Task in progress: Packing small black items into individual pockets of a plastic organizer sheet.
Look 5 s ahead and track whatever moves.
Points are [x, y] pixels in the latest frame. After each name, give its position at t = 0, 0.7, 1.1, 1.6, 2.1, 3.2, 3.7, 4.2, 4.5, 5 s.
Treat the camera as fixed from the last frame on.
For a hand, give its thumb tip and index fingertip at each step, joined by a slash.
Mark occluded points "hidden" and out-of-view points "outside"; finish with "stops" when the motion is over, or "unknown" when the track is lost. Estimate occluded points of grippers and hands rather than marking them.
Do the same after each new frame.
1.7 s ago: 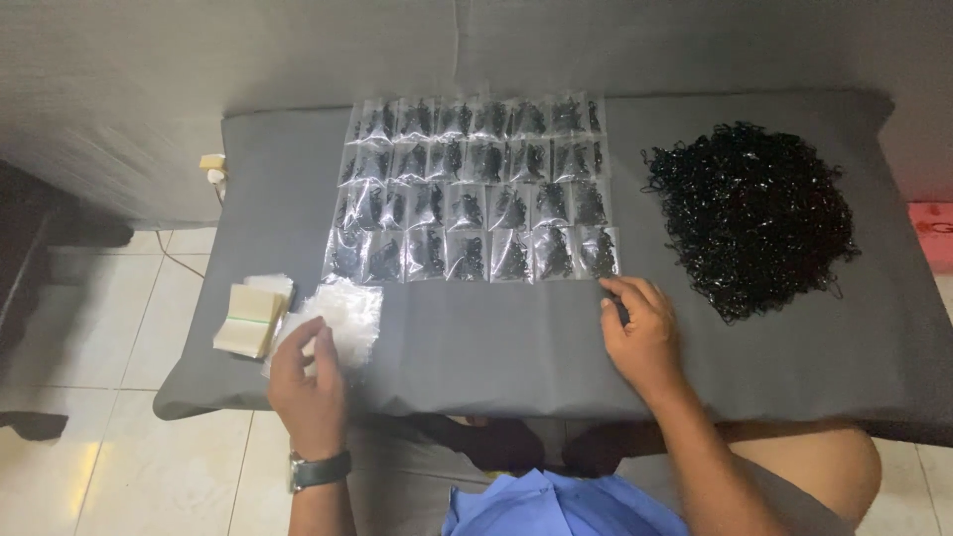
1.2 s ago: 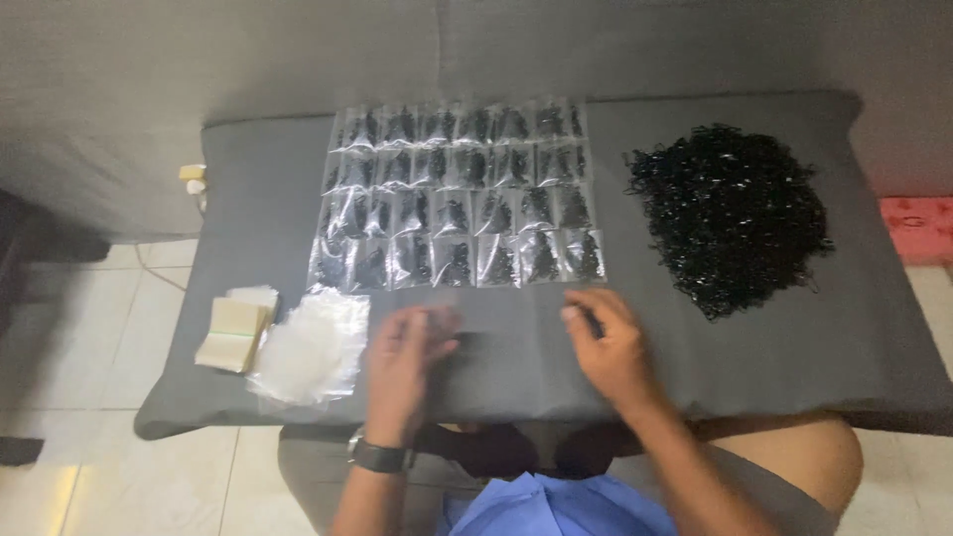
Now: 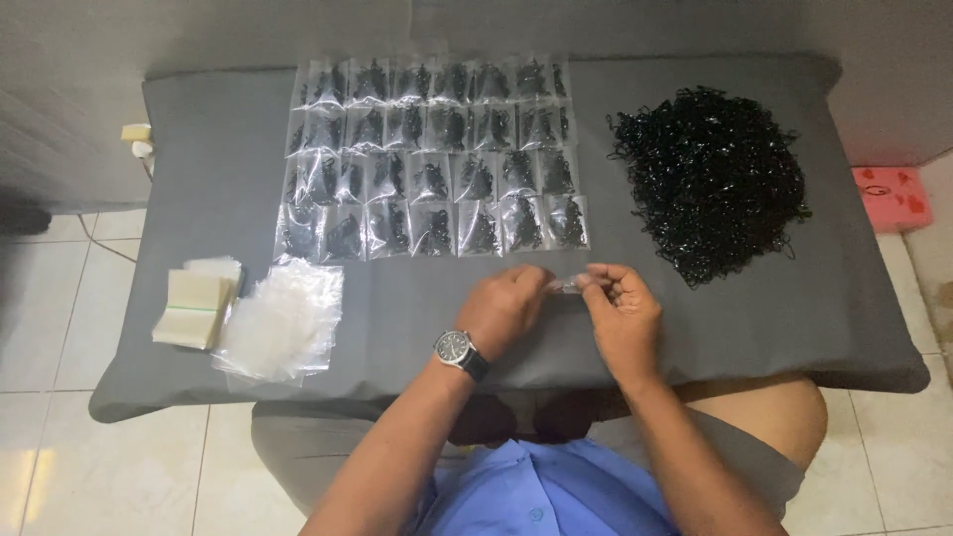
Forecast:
small clear plastic bag: [566, 284] [554, 276] [546, 274] [549, 281] [546, 263] [539, 248] [538, 251] [540, 253] [536, 249] [522, 244]
pinch of black elastic bands: hidden hidden hidden hidden hidden hidden [702, 207] [576, 232] [575, 234] [542, 221]
left hand: [552, 282]/[537, 289] [543, 277]/[534, 285] [549, 285]/[530, 230] [561, 310]/[548, 243] [543, 287]/[537, 237] [543, 271]/[533, 225] [545, 272]/[532, 228] [547, 274]/[532, 233] [545, 274]/[532, 231] [534, 262]/[515, 224]
right hand: [584, 280]/[589, 271] [577, 271]/[582, 272] [568, 273]/[566, 278] [563, 285]/[540, 274] [616, 251]/[621, 226] [575, 234]/[564, 231] [696, 213]/[699, 205] [575, 241]/[570, 228] [575, 241]/[566, 227] [549, 226]/[543, 215]

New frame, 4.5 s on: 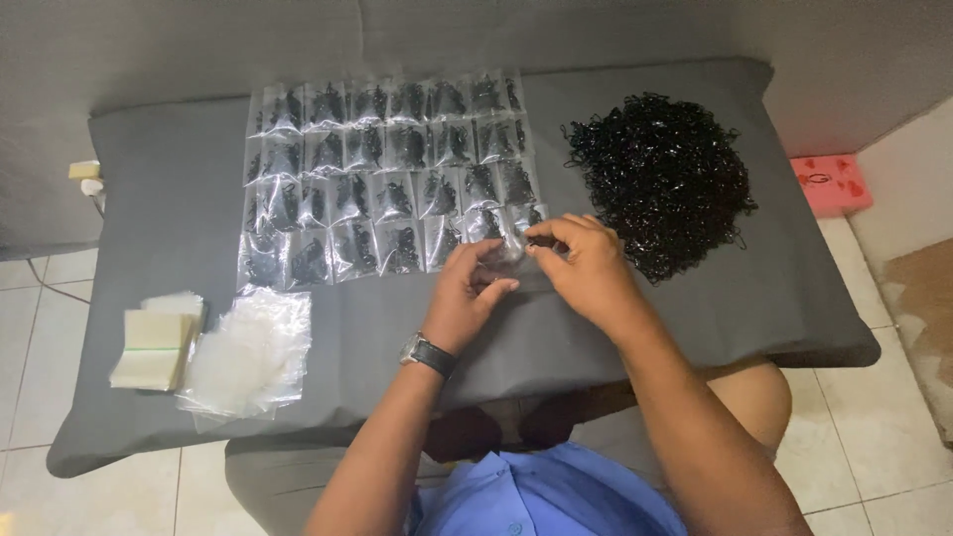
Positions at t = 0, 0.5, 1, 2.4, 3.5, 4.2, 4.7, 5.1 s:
small clear plastic bag: [502, 259] [489, 255] [472, 245] [478, 247] [485, 259] stops
pinch of black elastic bands: [538, 241] [505, 232] hidden hidden hidden hidden hidden hidden
pinch of black elastic bands: hidden hidden hidden hidden hidden [658, 206] [663, 206] [529, 232]
left hand: [513, 282]/[497, 242] [501, 272]/[480, 235] [490, 259]/[463, 227] [495, 265]/[471, 231] [507, 275]/[482, 236] stops
right hand: [538, 248]/[528, 236] [512, 236]/[505, 225] [517, 279]/[514, 252] [515, 294]/[520, 297] [554, 204]/[547, 197] [646, 210]/[650, 204] [654, 207]/[654, 196] [533, 242]/[524, 229]

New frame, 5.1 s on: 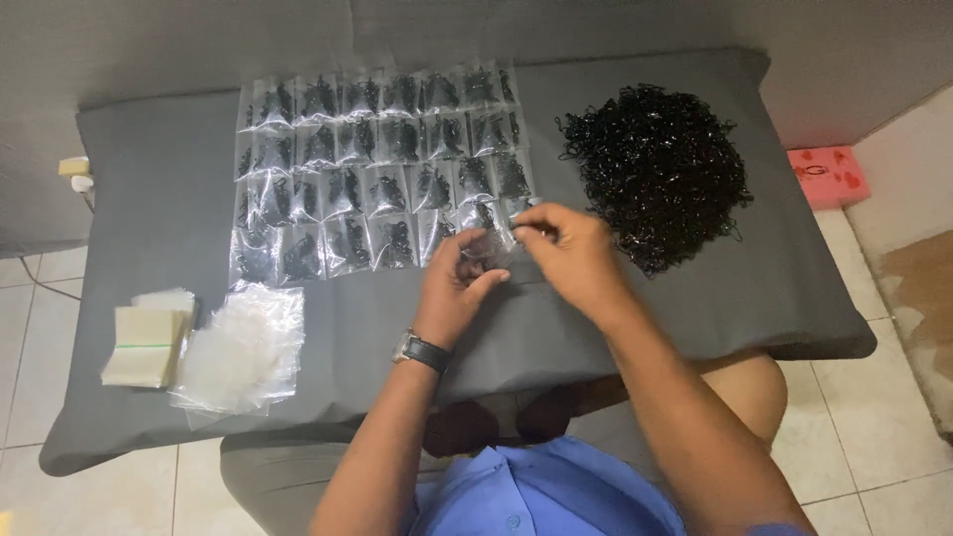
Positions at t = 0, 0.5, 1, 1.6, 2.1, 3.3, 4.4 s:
small clear plastic bag: [484, 255] [481, 256] [483, 257] [481, 258] [489, 257] [492, 257] [489, 279]
pinch of black elastic bands: hidden hidden hidden hidden [631, 191] [512, 232] hidden
left hand: [505, 272]/[480, 232] [507, 275]/[483, 234] [510, 280]/[482, 232] [506, 276]/[477, 230] [510, 279]/[480, 231] [511, 282]/[485, 232] [516, 298]/[488, 235]
right hand: [525, 236]/[517, 223] [518, 240]/[510, 238] [512, 232]/[503, 231] [599, 192]/[611, 169] [620, 206]/[627, 200] [524, 240]/[514, 233] [503, 292]/[489, 246]

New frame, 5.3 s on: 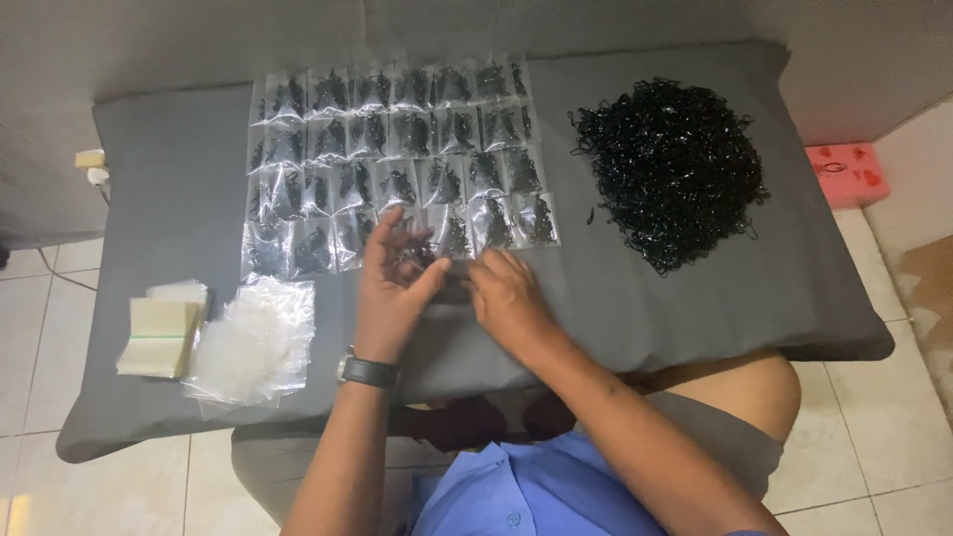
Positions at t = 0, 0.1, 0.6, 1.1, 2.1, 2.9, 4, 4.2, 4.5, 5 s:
small clear plastic bag: [418, 256] [430, 259] [499, 262] [456, 258] [490, 258] [476, 262] [475, 257] [473, 256] [473, 257] [483, 256]
left hand: [446, 266]/[397, 211] [460, 271]/[413, 212] [512, 286]/[487, 229] [481, 273]/[447, 225] [512, 265]/[494, 237] [484, 267]/[463, 237] [483, 266]/[469, 239] [480, 266]/[465, 239] [483, 268]/[469, 242] [487, 270]/[477, 246]
right hand: [470, 285]/[469, 280] [483, 275]/[479, 274] [528, 235]/[513, 233] [509, 268]/[510, 269] [617, 222]/[627, 207] [507, 258]/[510, 252] [515, 233]/[521, 216] [519, 227]/[521, 228] [530, 208]/[531, 208] [517, 218]/[517, 217]

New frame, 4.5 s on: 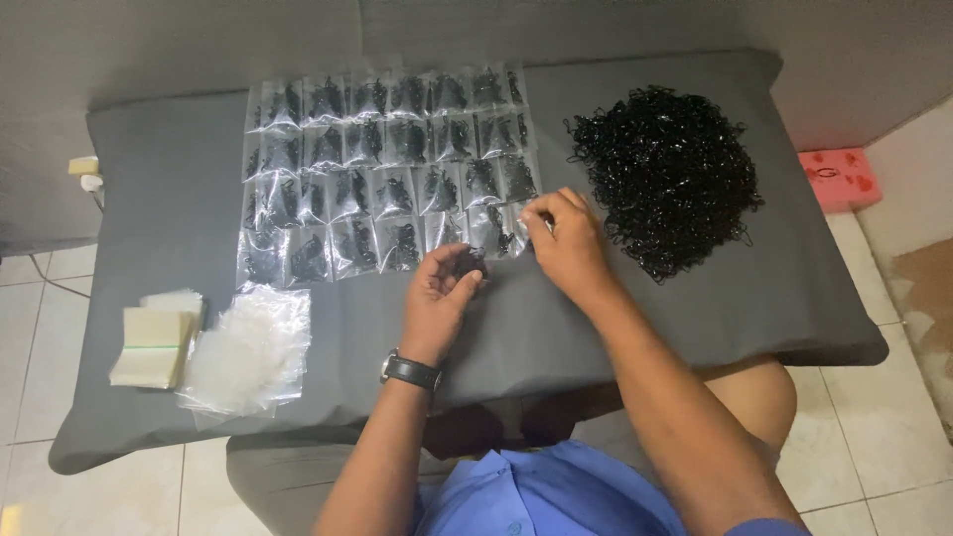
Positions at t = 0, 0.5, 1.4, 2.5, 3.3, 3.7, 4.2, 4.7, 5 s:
small clear plastic bag: [471, 264] [481, 263] [476, 267] [492, 263] [503, 272] stops
pinch of black elastic bands: hidden hidden hidden hidden hidden hidden [653, 199] [529, 251] [523, 263]
left hand: [480, 275]/[467, 249] [485, 276]/[475, 252] [486, 277]/[476, 252] [509, 276]/[495, 244] [519, 290]/[509, 259] [515, 288]/[503, 256] [511, 288]/[501, 255] [520, 292]/[513, 259] [519, 294]/[512, 258]
right hand: [527, 215]/[529, 215] [514, 225]/[515, 223] [508, 182]/[503, 185] [655, 223]/[675, 203] [535, 244]/[531, 241] [587, 212]/[591, 198] [647, 201]/[650, 197] [538, 251]/[533, 244] [540, 244]/[530, 242]

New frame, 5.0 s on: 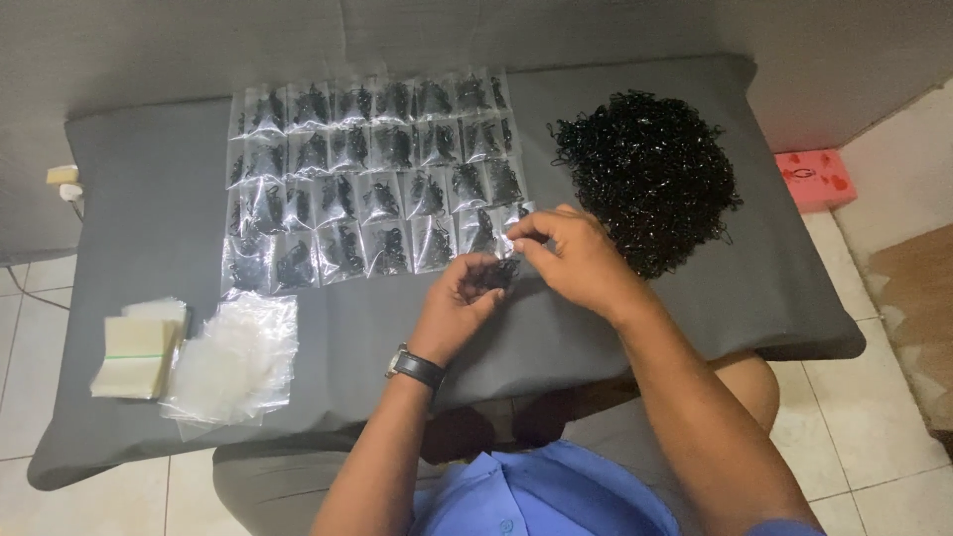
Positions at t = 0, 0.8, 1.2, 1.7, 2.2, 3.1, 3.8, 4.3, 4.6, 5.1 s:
small clear plastic bag: [493, 274] [481, 269] [487, 276] [491, 273] [477, 263] [486, 273] stops
left hand: [505, 296]/[498, 260] [499, 282]/[489, 259] [504, 286]/[498, 262] [502, 287]/[495, 256] [486, 270]/[477, 249] [501, 287]/[492, 261] [507, 295]/[498, 266] [511, 295]/[501, 264] [502, 285]/[494, 260] [494, 274]/[493, 267]
right hand: [524, 245]/[514, 243] [611, 212]/[608, 205] [526, 237]/[527, 223] [518, 250]/[497, 246] [513, 329]/[510, 309] [566, 236]/[572, 219] [515, 239]/[514, 228] [522, 246]/[502, 238] [530, 238]/[510, 222] [597, 240]/[605, 215]

